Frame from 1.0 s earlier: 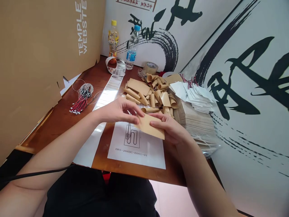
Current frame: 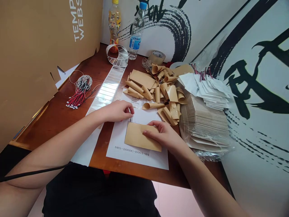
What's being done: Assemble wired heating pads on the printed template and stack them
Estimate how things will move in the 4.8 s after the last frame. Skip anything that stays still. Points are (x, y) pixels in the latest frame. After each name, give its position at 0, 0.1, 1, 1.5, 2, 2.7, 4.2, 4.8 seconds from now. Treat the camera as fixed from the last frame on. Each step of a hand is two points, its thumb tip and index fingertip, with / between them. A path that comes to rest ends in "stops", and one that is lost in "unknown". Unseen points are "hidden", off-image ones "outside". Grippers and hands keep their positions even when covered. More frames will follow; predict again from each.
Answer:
left hand: (130, 116)/(132, 116) (129, 117)/(132, 116) (129, 130)/(131, 120) (128, 132)/(131, 121) (130, 132)/(131, 121) (130, 132)/(131, 121) (140, 139)/(144, 141) (97, 136)/(104, 125)
right hand: (140, 133)/(146, 131) (140, 133)/(145, 131) (140, 134)/(145, 131) (140, 134)/(145, 131) (140, 134)/(145, 131) (140, 132)/(145, 131) (147, 140)/(153, 125) (147, 140)/(154, 129)

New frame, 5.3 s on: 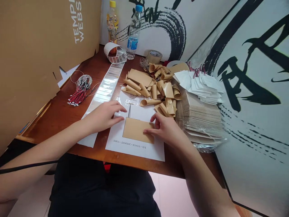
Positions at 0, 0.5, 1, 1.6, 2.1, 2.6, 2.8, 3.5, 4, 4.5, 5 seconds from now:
tan paper-backed adhesive sheet: (139, 130) (136, 130) (137, 127) (135, 127) (135, 126) (135, 125) (133, 125) (137, 124) stops
left hand: (124, 118)/(125, 114) (126, 132)/(130, 130) (126, 125)/(128, 128) (127, 126)/(128, 127) (126, 126)/(129, 126) (126, 126)/(129, 127) (126, 126)/(128, 127) (125, 125)/(128, 127) stops
right hand: (143, 131)/(151, 125) (137, 128)/(138, 130) (127, 134)/(130, 141) (125, 135)/(128, 142) (125, 134)/(127, 141) (126, 133)/(125, 138) (127, 131)/(124, 135) (128, 136)/(124, 139) stops

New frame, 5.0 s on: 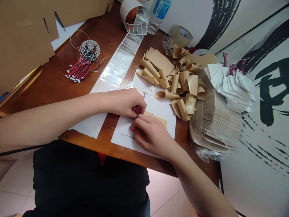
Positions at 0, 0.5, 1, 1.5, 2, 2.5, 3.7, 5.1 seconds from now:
left hand: (134, 114)/(138, 118) (134, 115)/(138, 118) (134, 114)/(138, 118) (134, 115)/(138, 117) (135, 115)/(138, 118) (136, 116)/(137, 118) (131, 121)/(135, 121) (131, 121)/(135, 121)

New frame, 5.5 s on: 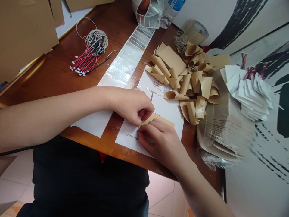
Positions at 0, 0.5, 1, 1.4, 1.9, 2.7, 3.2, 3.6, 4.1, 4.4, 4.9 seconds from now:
tan paper-backed adhesive sheet: (156, 119) (156, 119) (156, 119) (156, 119) (156, 119) (156, 119) (156, 118) (153, 128) (156, 128) (155, 128) (149, 126)
left hand: (138, 121)/(141, 122) (138, 121)/(140, 122) (138, 121)/(140, 122) (137, 121)/(141, 122) (139, 122)/(141, 122) (139, 121)/(141, 122) (138, 121)/(141, 122) (141, 134)/(138, 127) (141, 127)/(136, 130) (141, 128)/(137, 131) (142, 119)/(147, 104)
right hand: (142, 130)/(140, 134) (142, 130)/(140, 135) (143, 130)/(140, 135) (143, 131)/(140, 134) (142, 130)/(139, 134) (143, 130)/(140, 134) (144, 128)/(141, 131) (162, 119)/(158, 120) (166, 115)/(163, 117) (163, 116)/(161, 118) (153, 114)/(149, 116)

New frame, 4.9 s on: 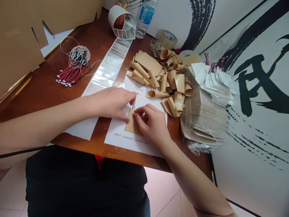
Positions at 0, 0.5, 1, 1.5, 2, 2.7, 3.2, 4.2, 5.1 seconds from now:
tan paper-backed adhesive sheet: (135, 124) (138, 125) (134, 124) (139, 119) stops
left hand: (128, 119)/(131, 106) (129, 113)/(130, 99) (128, 117)/(132, 107) (125, 119)/(130, 113) (126, 119)/(129, 113) (126, 119)/(129, 114) (126, 120)/(129, 115) (123, 120)/(125, 123) (124, 121)/(125, 123)
right hand: (137, 113)/(134, 115) (134, 110)/(131, 112) (135, 118)/(133, 122) (129, 129)/(130, 134) (130, 129)/(132, 136) (130, 130)/(130, 134) (130, 129)/(130, 134) stops

